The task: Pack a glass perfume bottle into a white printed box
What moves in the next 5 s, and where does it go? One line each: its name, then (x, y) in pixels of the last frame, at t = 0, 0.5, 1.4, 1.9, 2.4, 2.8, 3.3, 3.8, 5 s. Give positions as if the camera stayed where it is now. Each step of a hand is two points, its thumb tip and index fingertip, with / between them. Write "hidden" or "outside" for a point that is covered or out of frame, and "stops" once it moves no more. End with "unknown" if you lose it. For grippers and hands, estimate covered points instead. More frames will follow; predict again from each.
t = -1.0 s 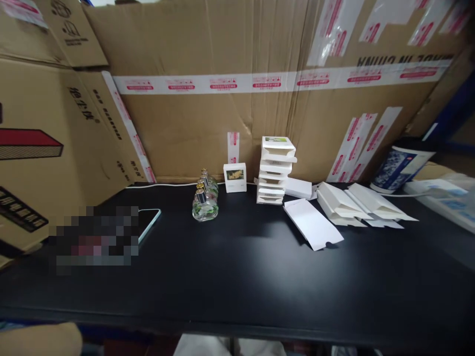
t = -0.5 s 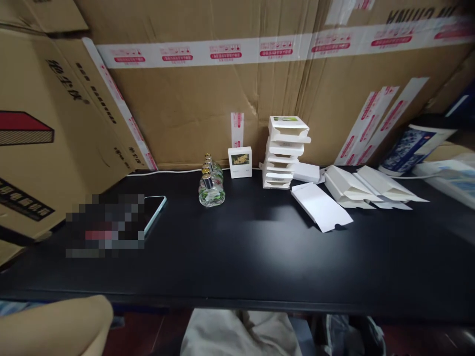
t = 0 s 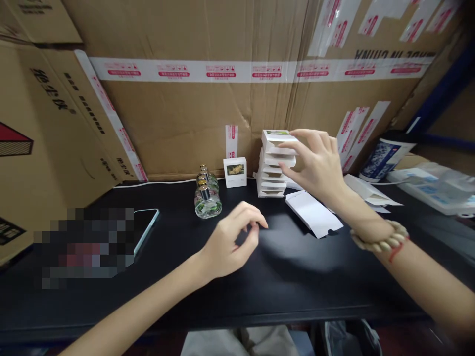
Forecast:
white box with flower print: (281, 139) (253, 232) (246, 228) (250, 233) (257, 212) (256, 210) (256, 206) stops
left hand: (262, 228)/(266, 234) (237, 199)/(240, 195) (229, 205)/(227, 200) (229, 207)/(227, 199) (244, 220)/(234, 194) (253, 235)/(248, 211) (250, 224)/(251, 212) (250, 225)/(251, 212) (244, 216)/(232, 199)
right hand: (282, 166)/(279, 158) (256, 280)/(254, 265) (257, 226)/(252, 199) (258, 263)/(241, 227) (262, 221)/(253, 205) (268, 219)/(254, 204) (263, 222)/(253, 210) (261, 225)/(252, 209) (262, 223)/(254, 214)

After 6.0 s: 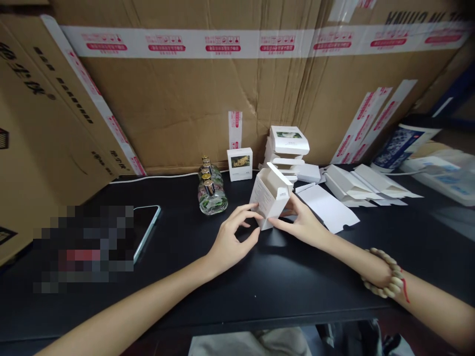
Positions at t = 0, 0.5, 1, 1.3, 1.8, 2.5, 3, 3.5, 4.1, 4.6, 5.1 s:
white box with flower print: (270, 197) (261, 203) (257, 199) (243, 197) stops
plain white cardboard insert: (328, 208) (328, 208) (328, 208) (328, 208) (328, 208) (307, 219) (309, 224) (311, 243) (312, 240) (311, 236) (301, 250)
left hand: (259, 230)/(264, 223) (252, 218)/(237, 194) (246, 225)/(248, 216) (254, 230)/(262, 224) (249, 224)/(254, 218) (254, 225)/(258, 230) (254, 225)/(257, 230) (255, 225)/(258, 230) stops
right hand: (269, 220)/(271, 193) (274, 218)/(264, 198) (273, 213)/(270, 196) (271, 221)/(263, 197) (282, 208)/(275, 202) (286, 209)/(302, 187) (295, 210)/(300, 199) (276, 223)/(273, 209) (280, 215)/(281, 201) (283, 211)/(295, 201) (276, 217)/(278, 204)

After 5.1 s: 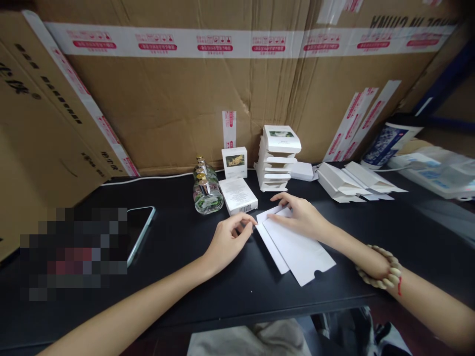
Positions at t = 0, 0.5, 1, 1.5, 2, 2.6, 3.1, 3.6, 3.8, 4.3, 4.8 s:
white box with flower print: (238, 196) (238, 196) (238, 196) (238, 196) (238, 196) (238, 196) (238, 196) (238, 196) (238, 196) (239, 196) (251, 215)
plain white cardboard insert: (295, 245) (262, 235) (256, 225) (262, 230) (268, 230) (262, 235) (270, 228) (277, 236) (284, 232) (297, 190) (296, 191)
left hand: (253, 224)/(255, 228) (252, 222)/(250, 207) (241, 219)/(233, 193) (249, 220)/(243, 196) (255, 225)/(239, 193) (245, 210)/(246, 202) (247, 210)/(247, 201) (260, 222)/(263, 219) (261, 224)/(268, 231) (240, 218)/(243, 202) (246, 221)/(245, 207)
right hand: (271, 214)/(272, 202) (274, 202)/(276, 201) (274, 204)/(270, 202) (273, 204)/(270, 202) (277, 202)/(264, 196) (273, 208)/(261, 194) (263, 235)/(269, 190) (262, 244)/(265, 199) (265, 242)/(274, 199) (289, 199)/(283, 181) (295, 191)/(279, 183)

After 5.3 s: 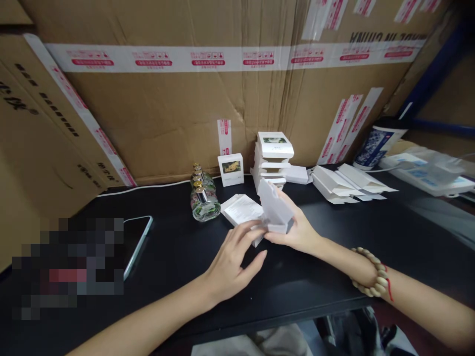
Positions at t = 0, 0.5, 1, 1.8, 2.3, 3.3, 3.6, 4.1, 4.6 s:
white box with flower print: (243, 212) (243, 212) (243, 212) (243, 212) (249, 215) (281, 253) (288, 257) (284, 251) (284, 251)
plain white cardboard insert: (275, 209) (262, 228) (257, 224) (258, 223) (281, 197) (287, 195) stops
left hand: (259, 250)/(267, 230) (258, 250)/(247, 224) (245, 240)/(244, 230) (244, 240)/(244, 231) (240, 224)/(241, 205) (261, 242)/(260, 226) (267, 266)/(263, 238) (255, 237)/(253, 233) (257, 237)/(253, 222)
right hand: (265, 236)/(265, 189) (261, 247)/(253, 204) (261, 249)/(255, 199) (263, 249)/(257, 199) (267, 222)/(282, 179) (282, 194)/(277, 189) (279, 197)/(276, 191) (277, 199)/(280, 186) (273, 205)/(282, 183)

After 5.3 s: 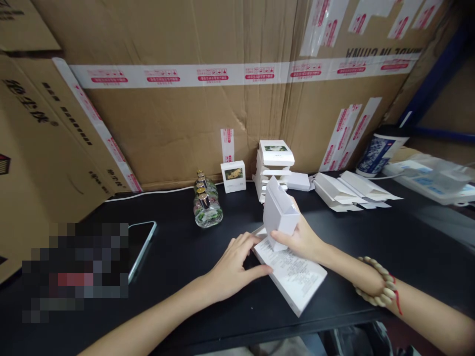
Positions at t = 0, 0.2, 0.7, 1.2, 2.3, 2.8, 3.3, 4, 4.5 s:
white box with flower print: (292, 271) (293, 273) (295, 283) (304, 282) (255, 276) (252, 260) (251, 220) (254, 221) (259, 223)
plain white cardboard insert: (280, 214) (278, 214) (280, 215) (280, 211) (273, 210) (295, 203) (305, 209) (306, 211) (311, 204)
left hand: (271, 267)/(266, 249) (275, 279)/(267, 250) (275, 285)/(263, 251) (257, 242)/(254, 243) (252, 227)/(250, 227) (252, 230)/(241, 207) (243, 235)/(242, 228) (245, 237)/(250, 233) (248, 244)/(256, 246)
right hand: (268, 231)/(273, 193) (267, 237)/(271, 194) (268, 231)/(272, 196) (269, 223)/(275, 194) (262, 236)/(269, 200) (277, 215)/(288, 189) (318, 201)/(279, 195) (319, 209)/(276, 198) (304, 212)/(280, 196)

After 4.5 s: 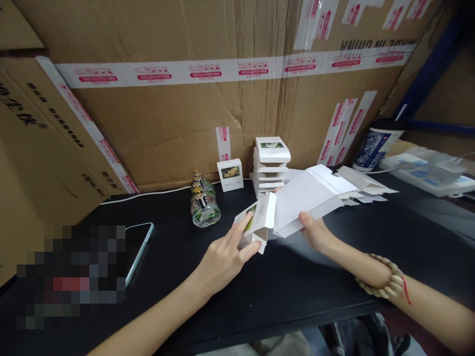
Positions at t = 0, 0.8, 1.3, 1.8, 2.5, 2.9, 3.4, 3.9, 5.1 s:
white box with flower print: (256, 222) (254, 224) (256, 222) (259, 224) (260, 221) (300, 216) (261, 214) (251, 214) (255, 217)
plain white cardboard insert: (308, 200) (298, 201) (286, 202) (260, 207) hidden hidden (263, 198) hidden hidden
clear glass perfume bottle: (206, 211) (206, 211) (206, 211) (206, 211) (206, 211) (206, 211) (204, 212) (206, 212) (218, 220)
left hand: (246, 243)/(253, 244) (253, 244)/(264, 239) (252, 244)/(256, 230) (254, 244)/(240, 213) (244, 239)/(239, 208) (254, 264)/(269, 244) (201, 216)/(194, 202) (200, 220)/(194, 207) (213, 230)/(211, 218)
right hand: (300, 209)/(277, 193) (273, 222)/(272, 211) (272, 224)/(280, 197) (263, 230)/(275, 190) (270, 207)/(267, 193) (287, 206)/(268, 202) (263, 222)/(266, 200) (243, 210)/(231, 220) (247, 210)/(239, 215)

